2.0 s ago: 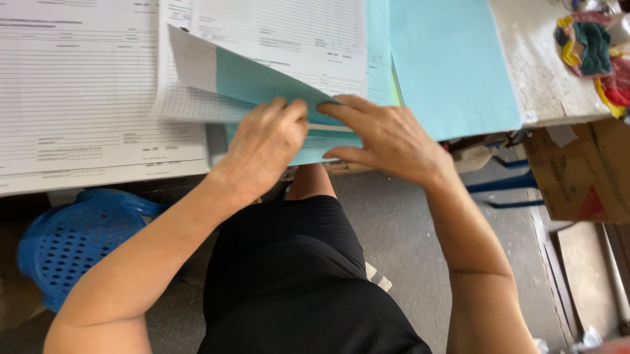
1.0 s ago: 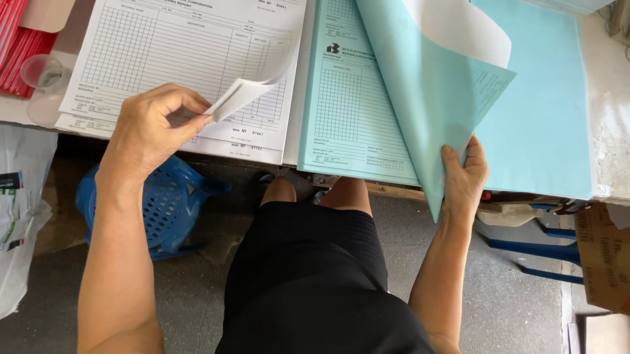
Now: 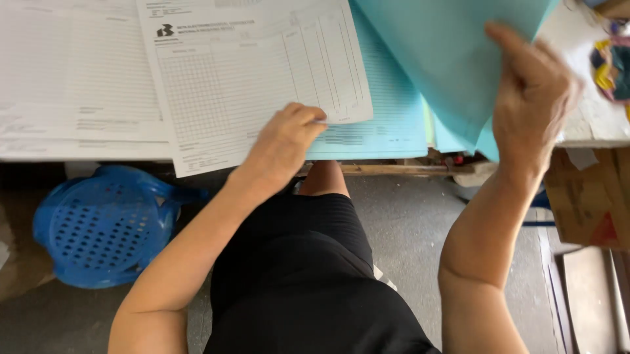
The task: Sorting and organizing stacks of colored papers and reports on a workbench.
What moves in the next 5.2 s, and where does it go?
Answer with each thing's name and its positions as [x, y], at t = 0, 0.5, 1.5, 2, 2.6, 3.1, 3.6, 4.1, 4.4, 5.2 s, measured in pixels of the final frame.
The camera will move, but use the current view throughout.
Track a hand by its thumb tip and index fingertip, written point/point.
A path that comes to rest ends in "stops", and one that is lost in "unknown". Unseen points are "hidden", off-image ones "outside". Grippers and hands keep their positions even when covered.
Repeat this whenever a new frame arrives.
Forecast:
bunch of teal and white forms: [458, 54] [331, 69] [381, 42] [378, 48] [354, 46] [326, 44] [400, 15] [386, 29] [386, 38] [293, 28]
white printed form: [256, 69] [264, 135] hidden hidden hidden hidden hidden hidden hidden hidden
white printed form: [69, 64] [69, 64] [101, 45] [123, 27] [249, 88] [238, 82] hidden hidden hidden hidden
white printed form: hidden hidden hidden [142, 73] [142, 73] [142, 73] [142, 73] outside outside [277, 106]
left hand: [311, 129]/[326, 123] [323, 156]/[331, 152] [137, 113]/[141, 105] [75, 69]/[68, 58] [322, 158]/[327, 139] [341, 129]/[340, 126] [162, 136]/[164, 100] [143, 104]/[142, 102] [67, 47]/[60, 48] [315, 150]/[321, 138]
right hand: [512, 49]/[496, 32] [373, 144]/[367, 127] [403, 111]/[413, 95] [402, 113]/[419, 91] [487, 67]/[458, 62] [361, 149]/[360, 109] [422, 112]/[428, 98] [414, 115]/[418, 105] [418, 110]/[455, 81] [369, 61]/[356, 63]

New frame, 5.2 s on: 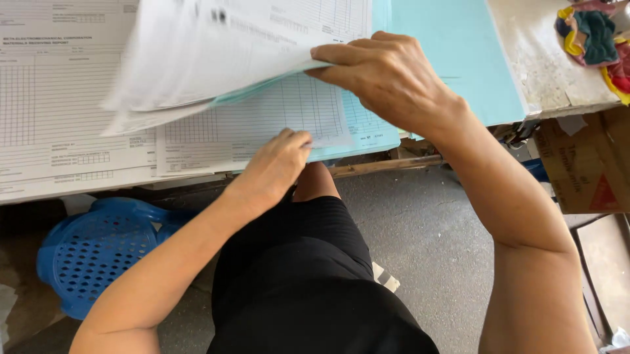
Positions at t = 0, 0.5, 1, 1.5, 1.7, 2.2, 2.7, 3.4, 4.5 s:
bunch of teal and white forms: [251, 44] [260, 55] [260, 56] [360, 24] [349, 28] [357, 32] [357, 34] [356, 36] [228, 57]
white printed form: [246, 123] [230, 128] [124, 124] hidden hidden hidden hidden hidden hidden
white printed form: [59, 93] [59, 93] [59, 93] [59, 93] outside outside outside outside [198, 171]
left hand: [299, 158]/[304, 145] [292, 157]/[288, 151] [270, 188]/[283, 167] [128, 165]/[132, 142] [106, 149]/[105, 133] [97, 145]/[85, 123] [90, 140]/[81, 136] [91, 143]/[77, 141] [293, 158]/[301, 146]
right hand: [332, 65]/[320, 69] [326, 79]/[312, 83] [323, 147]/[317, 138] [397, 108]/[402, 92] [397, 110]/[404, 94] [396, 111]/[403, 96] [396, 111]/[403, 96] [396, 111]/[407, 94] [290, 143]/[291, 130]

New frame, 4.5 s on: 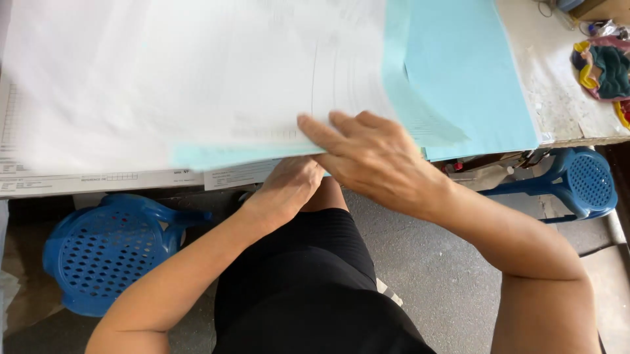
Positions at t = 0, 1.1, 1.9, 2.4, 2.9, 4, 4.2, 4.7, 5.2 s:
bunch of teal and white forms: [266, 74] [302, 55] [259, 41] [248, 44] [233, 49] [228, 58] [227, 54] [284, 49] [475, 65]
left hand: [313, 170]/[320, 159] outside [72, 28]/outside unknown
right hand: [320, 155]/[323, 143] [512, 0]/outside outside outside [440, 13]/outside [436, 30]/outside [427, 42]/[453, 15] [433, 43]/[449, 0] [485, 140]/[508, 124]

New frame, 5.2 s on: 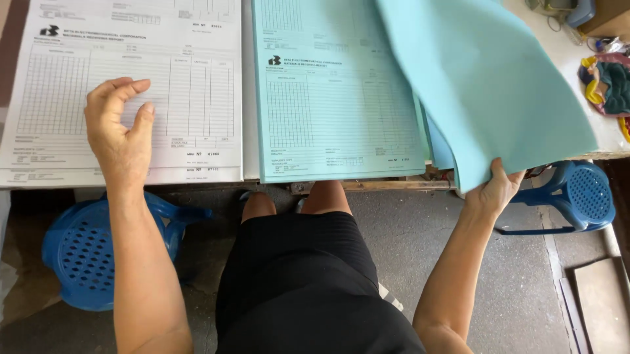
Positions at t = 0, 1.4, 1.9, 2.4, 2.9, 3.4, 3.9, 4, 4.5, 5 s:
bunch of teal and white forms: [487, 84] [443, 77] stops
white printed form: [133, 69] [147, 88] [258, 42] [347, 96] [368, 77] [357, 78] [345, 80] [337, 79] [392, 37] [401, 38]
white printed form: hidden hidden [119, 101] [108, 90] [131, 91] [283, 106] [226, 92] [221, 64] hidden hidden
teal printed form: [335, 84] [335, 84] [335, 84] [335, 84] [301, 104] [432, 71] [281, 99] [248, 81] [378, 87] [377, 87]
white printed form: hidden hidden hidden hidden [151, 121] [151, 121] [151, 121] [151, 121] [151, 121] [113, 79]
left hand: [153, 112]/[148, 90] [24, 156]/[12, 149] [163, 173]/[165, 150] [93, 145]/[79, 141] [134, 140]/[133, 123] [308, 181]/[315, 170] [317, 149]/[314, 144] [311, 137]/[315, 131] [161, 182]/[165, 150] [132, 91]/[91, 67]
right hand: [492, 157]/[516, 143] [173, 171]/[163, 153] [302, 54]/[279, 19] [338, 185]/[342, 162] [364, 155]/[362, 152] [475, 68]/[458, 54] [341, 153]/[336, 130] [339, 143]/[331, 120] [399, 134]/[431, 108] [401, 135]/[448, 105]

